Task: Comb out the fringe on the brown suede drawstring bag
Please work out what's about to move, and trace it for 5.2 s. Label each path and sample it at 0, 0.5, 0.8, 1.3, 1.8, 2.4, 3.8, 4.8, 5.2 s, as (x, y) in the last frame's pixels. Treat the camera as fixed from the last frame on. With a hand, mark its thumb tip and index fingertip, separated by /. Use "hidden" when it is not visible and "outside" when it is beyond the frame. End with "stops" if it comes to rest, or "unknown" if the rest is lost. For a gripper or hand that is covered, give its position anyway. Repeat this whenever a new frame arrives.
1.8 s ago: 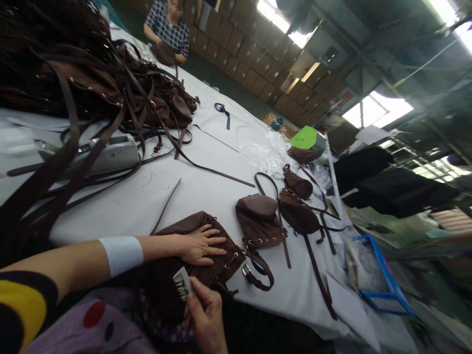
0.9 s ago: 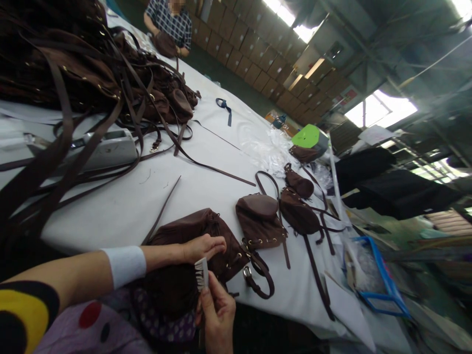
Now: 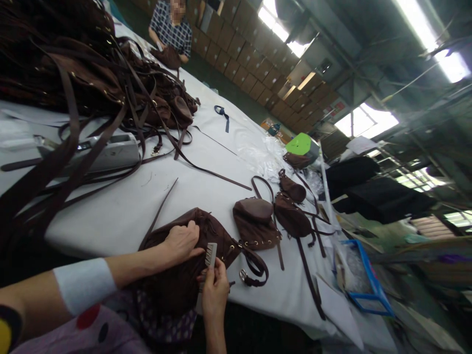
brown suede fringed drawstring bag: (190, 264) (189, 261) (190, 259) (185, 256) (184, 265) (181, 257) (187, 235) (179, 234) (191, 234)
small pale comb: (209, 264) (212, 259) (212, 239) (169, 258) (106, 348) (205, 243) (204, 272) (186, 216) (156, 263)
left hand: (204, 245)/(196, 231) (195, 242)/(190, 247) (187, 250)/(185, 253) (199, 243)/(201, 241) (201, 235)/(202, 228) (173, 220)/(167, 227) (186, 206)/(192, 195) (193, 192)/(193, 187) (195, 194)/(194, 189)
right hand: (212, 262)/(211, 258) (214, 257)/(215, 254) (213, 243)/(214, 232) (174, 265)/(171, 254) (119, 335)/(111, 339) (206, 243)/(207, 234) (209, 279)/(211, 266) (193, 220)/(188, 208) (170, 272)/(162, 258)

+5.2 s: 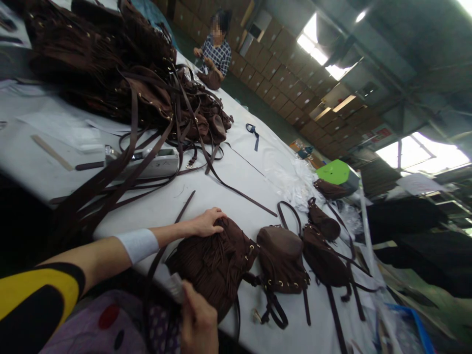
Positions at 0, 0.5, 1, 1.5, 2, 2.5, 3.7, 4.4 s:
brown suede fringed drawstring bag: (212, 262) (209, 259) (206, 265) (205, 271) (205, 273) (216, 262) (226, 259) (224, 254)
small pale comb: (176, 289) (210, 271) (210, 267) (168, 276) (154, 290) (173, 285) (201, 284) (182, 290)
left hand: (222, 218)/(221, 212) (195, 266)/(189, 243) (188, 268)/(178, 281) (173, 293)/(155, 309) (193, 259)/(199, 226) (209, 234)/(221, 217) (223, 254)/(216, 258) (223, 220)/(218, 221)
right hand: (189, 304)/(183, 284) (214, 279)/(216, 264) (216, 277)/(217, 260) (171, 303)/(175, 271) (165, 308)/(164, 284) (177, 293)/(175, 274) (206, 290)/(203, 272) (187, 300)/(187, 282)

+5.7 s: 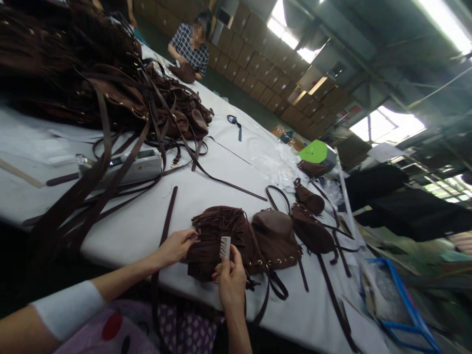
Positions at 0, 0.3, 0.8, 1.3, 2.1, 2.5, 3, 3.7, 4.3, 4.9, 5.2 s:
brown suede fringed drawstring bag: (219, 241) (225, 239) (219, 250) (219, 252) (219, 243) (221, 235) (221, 239) (225, 242) (216, 243) (209, 206) (177, 190)
small pale comb: (225, 252) (205, 237) (181, 262) (170, 301) (222, 282) (217, 272) (211, 261) (231, 264) (193, 261) hidden hidden
left hand: (199, 237)/(197, 244) (197, 243)/(193, 251) (217, 256)/(225, 242) (226, 243)/(228, 230) (235, 262)/(226, 271) (238, 248)/(236, 244) (195, 230)/(188, 231) (206, 245)/(203, 242) (198, 241)/(192, 250) (196, 212)/(193, 218) (167, 205)/(169, 189)
right hand: (228, 254)/(230, 245) (211, 252)/(211, 233) (191, 285)/(184, 260) (186, 311)/(174, 293) (223, 283)/(217, 274) unknown

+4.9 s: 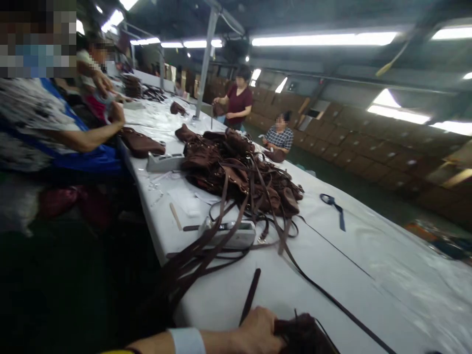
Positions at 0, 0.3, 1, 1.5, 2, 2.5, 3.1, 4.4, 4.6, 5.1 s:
brown suede fringed drawstring bag: (304, 336) (271, 292) (259, 328) (259, 331) (257, 328) (265, 341) outside (269, 338) (269, 338) (268, 329)
left hand: (284, 335)/(276, 339) (258, 307)/(260, 283) outside (229, 346)/(223, 342) outside outside (266, 351)/(277, 351) (251, 352)/(246, 346) outside outside
right hand: (238, 323)/(238, 305) (217, 293)/(217, 288) outside outside outside/(265, 348) outside outside outside outside outside

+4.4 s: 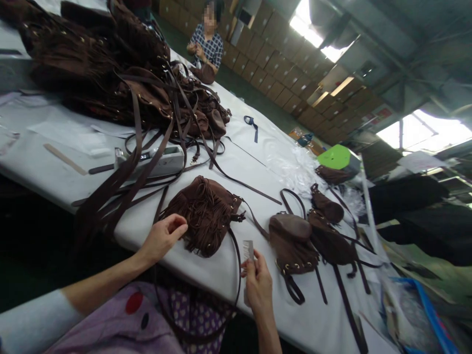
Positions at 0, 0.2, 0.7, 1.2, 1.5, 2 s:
small pale comb: (249, 258) (228, 246) (211, 253) (211, 265) (230, 230) hidden
left hand: (191, 225)/(189, 224) (196, 236)/(189, 236) (207, 239)/(209, 249) (215, 242)/(210, 256) (219, 241)/(211, 257) (223, 239)/(222, 241)
right hand: (249, 256)/(249, 248) (228, 243)/(227, 239) (215, 254)/(212, 246) (218, 268)/(215, 259) (233, 244)/(232, 226) (198, 259)/(198, 265)

